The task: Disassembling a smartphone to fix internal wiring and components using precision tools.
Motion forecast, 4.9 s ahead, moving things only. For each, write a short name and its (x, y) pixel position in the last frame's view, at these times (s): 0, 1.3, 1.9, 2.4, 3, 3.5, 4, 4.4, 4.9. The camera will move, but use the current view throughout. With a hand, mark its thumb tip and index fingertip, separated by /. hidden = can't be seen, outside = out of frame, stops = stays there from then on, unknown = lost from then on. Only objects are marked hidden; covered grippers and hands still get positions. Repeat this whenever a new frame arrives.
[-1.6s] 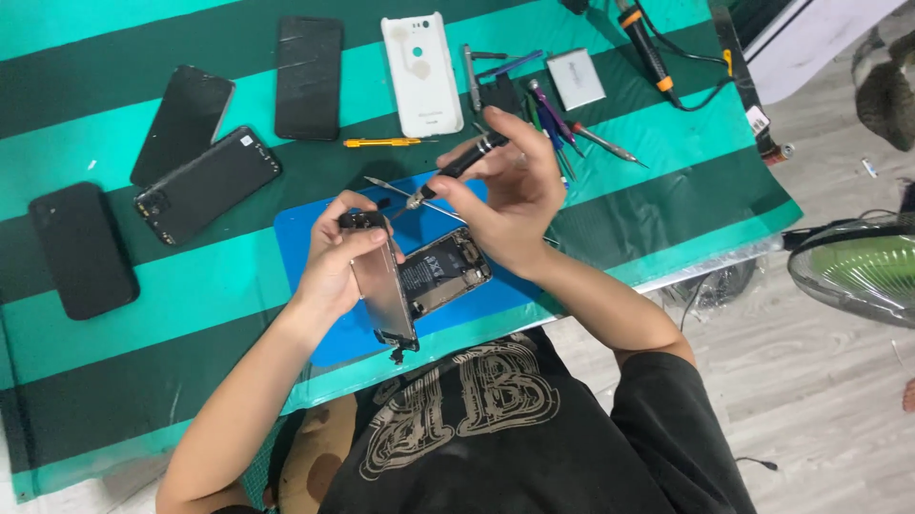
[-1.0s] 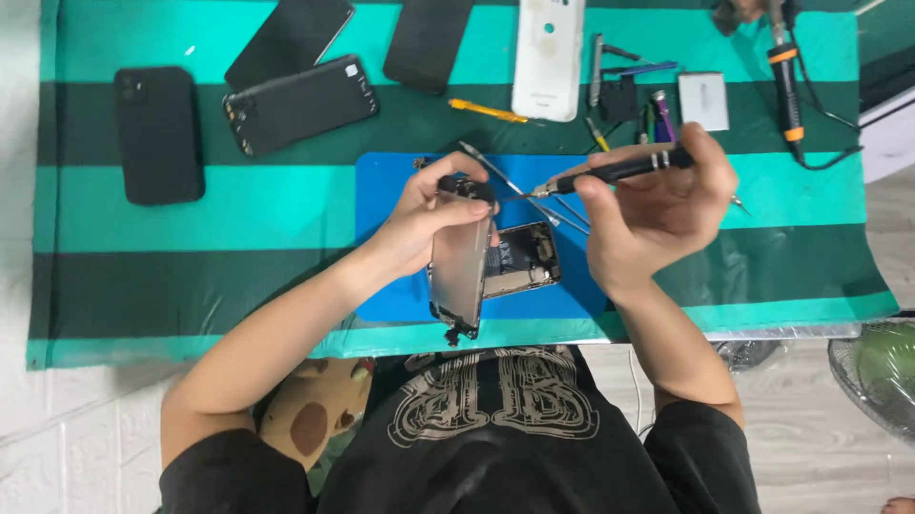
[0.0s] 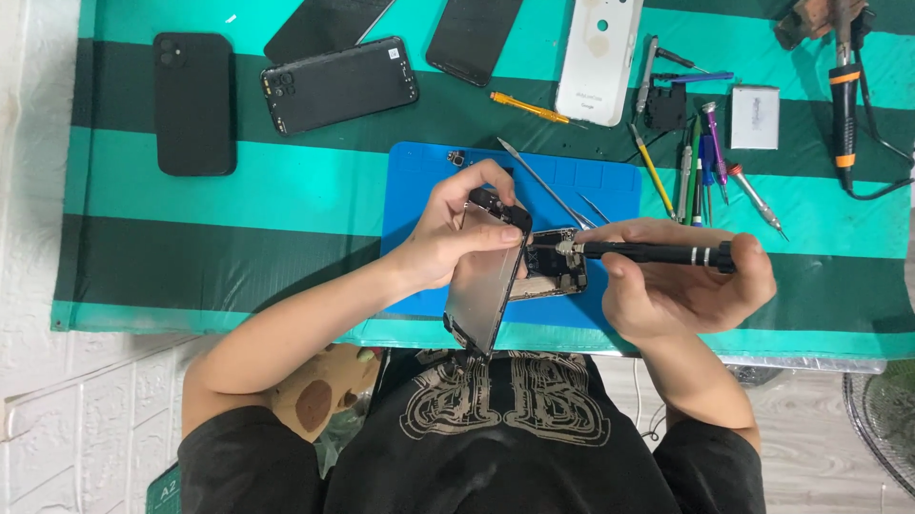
phone screen assembly with metal backplate: (486, 278) (485, 273) (484, 274) (483, 271) (490, 244) (494, 246) (507, 249) (523, 245) (514, 252)
black precision screwdriver with silver rings: (646, 253) (635, 227) (631, 226) (629, 228) (652, 174) (632, 169) (615, 160) (627, 157) (628, 158)
left hand: (518, 237)/(504, 206) (514, 225)/(497, 200) (513, 222)/(498, 198) (512, 220)/(495, 194) (521, 194)/(521, 182) (531, 208)/(535, 189) (536, 198)/(539, 195) (535, 197)/(538, 191) (537, 202)/(539, 199)
right hand: (625, 269)/(739, 244) (610, 237)/(720, 215) (599, 238)/(712, 216) (604, 237)/(713, 219) (636, 168)/(746, 142) (610, 167)/(709, 130) (593, 160)/(691, 109) (591, 165)/(682, 111) (608, 159)/(706, 107)

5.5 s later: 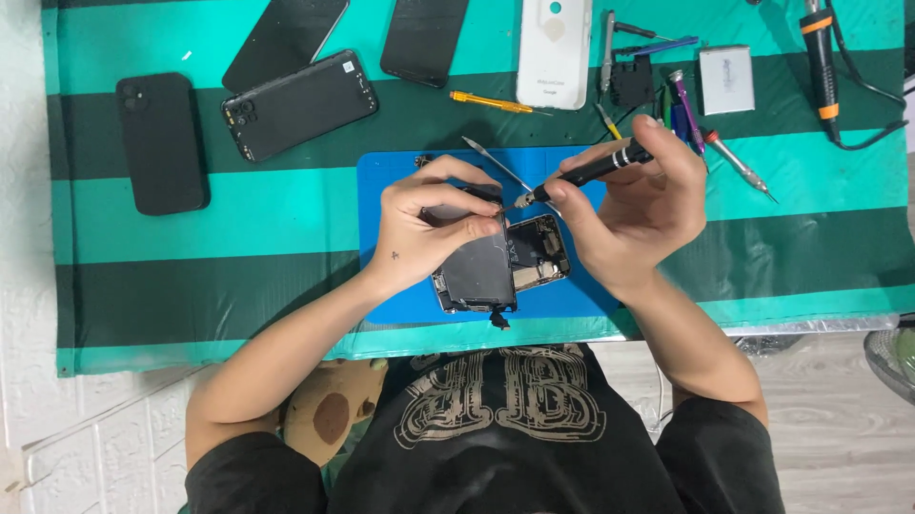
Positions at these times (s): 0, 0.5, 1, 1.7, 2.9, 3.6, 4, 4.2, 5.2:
black precision screwdriver with silver rings: (583, 173) (581, 178) (583, 171) (582, 171) (582, 173) (581, 179) (579, 182) (569, 193) (579, 177)
right hand: (556, 184)/(638, 133) (558, 184)/(633, 140) (561, 176)/(640, 126) (557, 172)/(638, 129) (557, 174)/(640, 137) (554, 185)/(634, 146) (552, 192)/(634, 157) (541, 202)/(624, 172) (557, 184)/(634, 141)

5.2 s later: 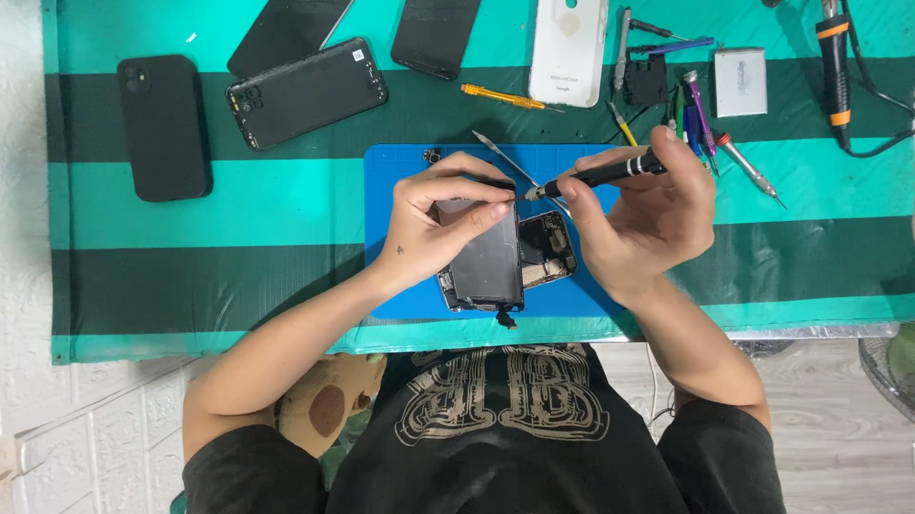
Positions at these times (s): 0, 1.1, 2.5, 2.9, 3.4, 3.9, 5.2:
left hand: (506, 209)/(512, 200) (509, 206)/(514, 193) (508, 204)/(512, 194) (505, 204)/(511, 196) (505, 203)/(511, 197) (507, 205)/(511, 198) (503, 204)/(502, 147)
right hand: (573, 182)/(657, 141) (562, 193)/(663, 165) (565, 185)/(669, 149) (565, 185)/(669, 150) (564, 185)/(668, 149) (567, 185)/(668, 148) (579, 179)/(685, 140)

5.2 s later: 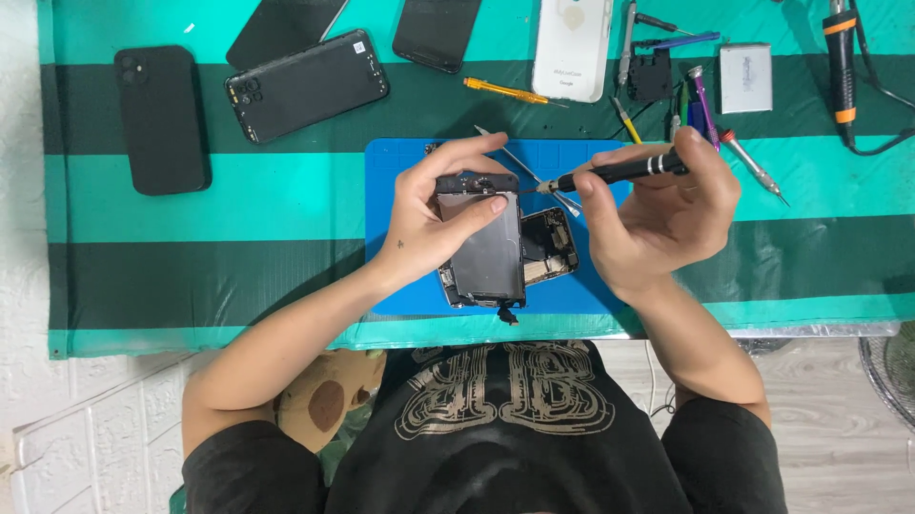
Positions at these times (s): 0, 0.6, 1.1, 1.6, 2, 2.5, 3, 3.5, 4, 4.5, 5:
phone screen assembly with metal backplate: (483, 241) (488, 244) (473, 260) stops
black precision screwdriver with silver rings: (615, 171) (625, 177) (611, 218) (604, 219) (603, 219) (601, 213) (601, 206) (600, 198) (602, 206) (602, 208) (602, 196)
left hand: (506, 199)/(506, 142) (494, 202)/(482, 133) (488, 218)/(463, 154) (488, 221)/(464, 155) (488, 220)/(465, 154) (493, 213)/(464, 154) (493, 215)/(463, 147) (495, 215)/(461, 157) (494, 217)/(455, 164) (500, 220)/(463, 168) (499, 218)/(464, 167)
right hand: (584, 174)/(693, 135) (602, 181)/(728, 140) (591, 232)/(704, 206) (581, 238)/(686, 210) (572, 240)/(679, 211) (570, 228)/(674, 201) (589, 219)/(692, 186) (590, 210)/(685, 171) (590, 212)/(690, 182) (585, 214)/(678, 191) (604, 224)/(679, 172)

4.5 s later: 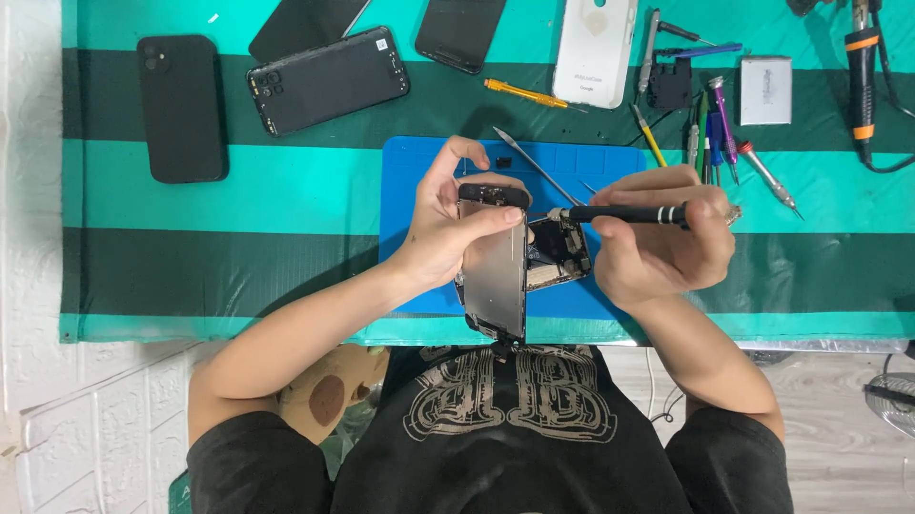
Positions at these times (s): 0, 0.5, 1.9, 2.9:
phone screen assembly with metal backplate: (493, 263) (494, 263) (493, 253) (486, 238)
black precision screwdriver with silver rings: (626, 214) (627, 202) (621, 187) (617, 168)
left hand: (519, 222)/(485, 169) (518, 220)/(485, 168) (514, 206)/(474, 161) (507, 199)/(458, 168)
right hand: (607, 220)/(706, 201) (627, 230)/(707, 182) (634, 191)/(707, 151) (639, 171)/(700, 124)

